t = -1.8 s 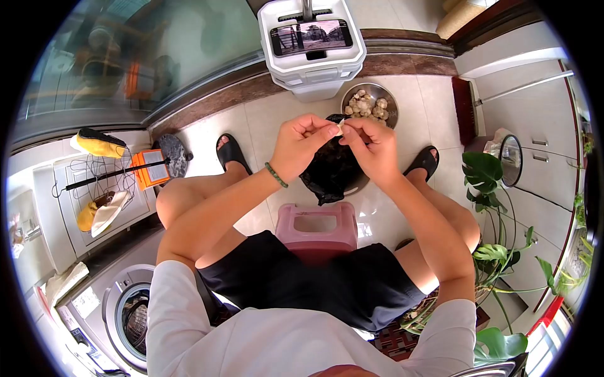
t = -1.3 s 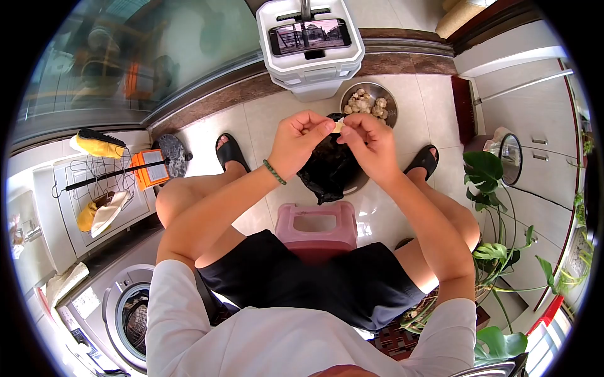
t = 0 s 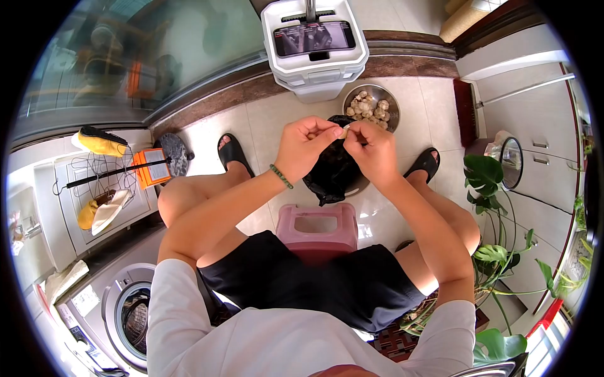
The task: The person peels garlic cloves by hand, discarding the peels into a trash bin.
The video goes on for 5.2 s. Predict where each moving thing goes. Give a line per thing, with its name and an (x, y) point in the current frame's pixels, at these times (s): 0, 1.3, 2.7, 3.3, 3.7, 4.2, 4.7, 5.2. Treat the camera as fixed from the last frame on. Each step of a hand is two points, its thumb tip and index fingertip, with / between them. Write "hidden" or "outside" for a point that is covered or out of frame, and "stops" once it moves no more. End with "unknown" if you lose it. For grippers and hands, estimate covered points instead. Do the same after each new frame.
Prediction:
garlic clove: (344, 132) (340, 129) (334, 134) (329, 126) (334, 133) (335, 132) (335, 132) (341, 136)
left hand: (337, 131)/(338, 129) (338, 133)/(342, 120) (331, 136)/(340, 123) (325, 131)/(332, 123) (332, 136)/(340, 130) (335, 135)/(341, 134) (332, 131)/(340, 132) (336, 133)/(344, 142)
right hand: (350, 135)/(351, 132) (350, 135)/(351, 132) (348, 135)/(347, 136) (347, 144)/(344, 130) (345, 141)/(344, 128) (348, 140)/(342, 125) (345, 142)/(343, 122) (349, 145)/(352, 123)

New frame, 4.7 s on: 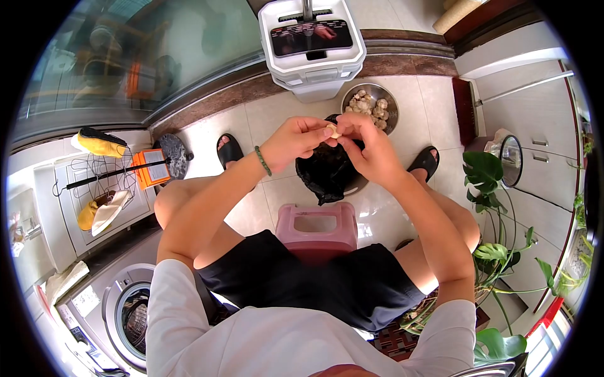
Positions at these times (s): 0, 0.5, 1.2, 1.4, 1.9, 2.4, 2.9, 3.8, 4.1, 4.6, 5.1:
garlic clove: hidden hidden hidden hidden hidden hidden hidden hidden hidden (309, 146) (336, 153)
left hand: (329, 130)/(338, 131) (333, 131)/(341, 140) (334, 129)/(347, 138) (338, 133)/(350, 134) (338, 139)/(347, 133) (337, 133)/(345, 123) (333, 136)/(340, 124) (329, 144)/(330, 145) (329, 141)/(328, 149) (316, 139)/(327, 135) (341, 141)/(348, 144)
right hand: (342, 140)/(340, 121) (347, 144)/(349, 121) (351, 146)/(350, 127) (351, 141)/(351, 123) (349, 138)/(352, 116) (350, 133)/(356, 111) (353, 131)/(350, 117) (333, 151)/(330, 137) (370, 125)/(370, 127) (412, 122)/(407, 126) (340, 159)/(339, 145)

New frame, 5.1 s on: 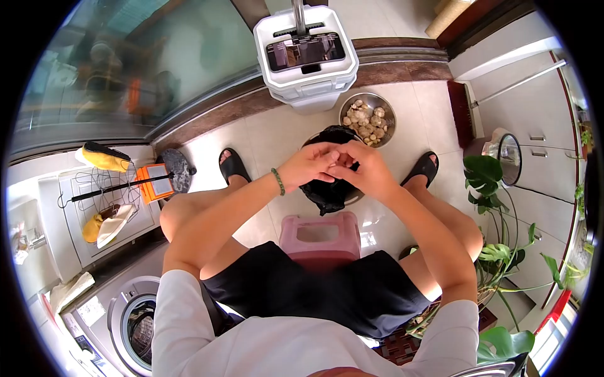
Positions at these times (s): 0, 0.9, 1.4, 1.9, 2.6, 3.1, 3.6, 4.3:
garlic clove: (333, 163) (336, 156) (327, 160) (324, 151) (324, 154) (328, 154) hidden hidden
left hand: (338, 151)/(345, 155) (334, 158)/(342, 155) (326, 160)/(332, 155) (325, 153)/(328, 151) (326, 159)/(329, 148) (327, 158)/(332, 150) (331, 159)/(336, 150) (329, 166)/(325, 179)
right hand: (338, 169)/(335, 156) (343, 158)/(349, 157) (344, 162)/(348, 161) (332, 155)/(330, 146) (330, 157)/(332, 160) (335, 159)/(338, 162) (337, 161)/(337, 163) (332, 172)/(337, 168)

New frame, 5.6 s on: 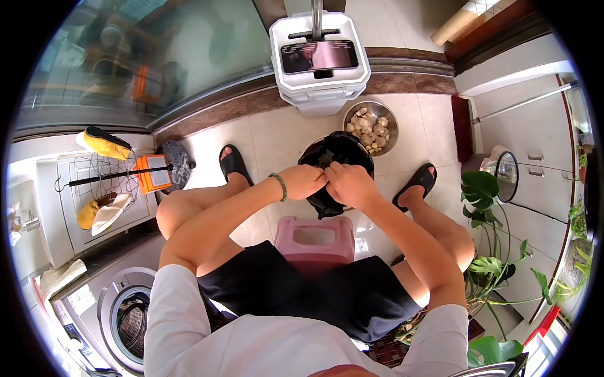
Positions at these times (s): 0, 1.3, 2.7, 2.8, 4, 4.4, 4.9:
left hand: (324, 185)/(317, 183) (329, 166)/(319, 178) (335, 146)/(313, 160) (336, 147)/(314, 161) (334, 148)/(330, 167) (336, 156)/(326, 179) (336, 163)/(335, 160)
right hand: (332, 182)/(334, 179) (333, 175)/(332, 159) (341, 161)/(339, 155) (342, 161)/(340, 154) (336, 164)/(342, 166) (337, 169)/(346, 171) (340, 169)/(346, 170)

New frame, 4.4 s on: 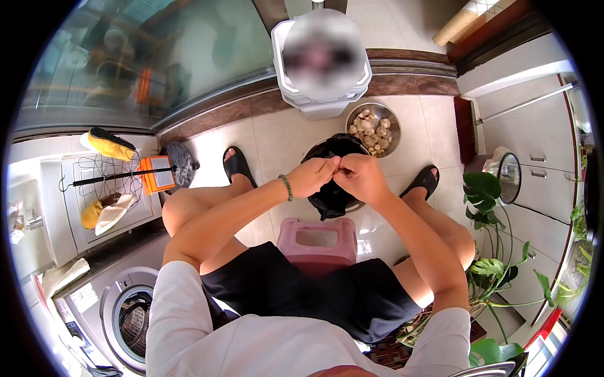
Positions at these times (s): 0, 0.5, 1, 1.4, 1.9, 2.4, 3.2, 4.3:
garlic clove: hidden (337, 163) (328, 171) (327, 158) (330, 155) (338, 152) (337, 147) (334, 156)
left hand: (337, 157)/(328, 181) (337, 164)/(337, 162) (328, 176)/(327, 176) (328, 157)/(334, 156) (331, 156)/(336, 152) (337, 153)/(344, 147) (336, 150)/(342, 143) (333, 155)/(341, 145)
right hand: (339, 171)/(347, 172) (341, 171)/(347, 172) (352, 166)/(355, 165) (341, 171)/(343, 169) (338, 163)/(339, 159) (348, 153)/(346, 149) (348, 153)/(350, 149) (357, 151)/(359, 149)

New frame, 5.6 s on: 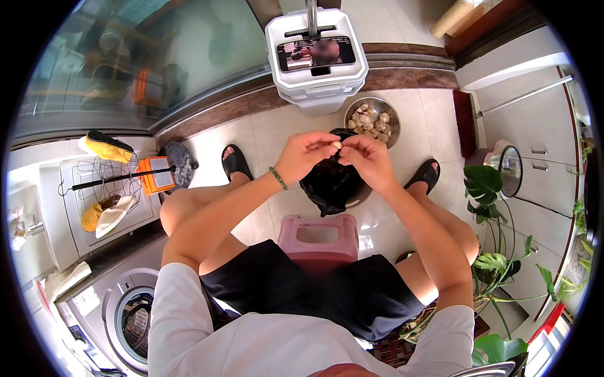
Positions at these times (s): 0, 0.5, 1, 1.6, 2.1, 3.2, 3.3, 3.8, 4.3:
garlic clove: (337, 145) (340, 153) (340, 159) (336, 146) (329, 137) (338, 150) (338, 150) (338, 140) (330, 135)
left hand: (332, 149)/(338, 140) (335, 159)/(340, 151) (337, 166)/(340, 157) (334, 151)/(341, 141) (328, 141)/(334, 130) (335, 156)/(341, 144) (336, 156)/(341, 145) (336, 148)/(340, 132) (328, 139)/(334, 125)
right hand: (344, 150)/(341, 147) (343, 157)/(343, 159) (344, 162)/(343, 164) (344, 153)/(346, 158) (341, 168)/(344, 168) (347, 152)/(345, 147) (346, 152)/(345, 147) (350, 141)/(350, 143) (344, 157)/(344, 156)

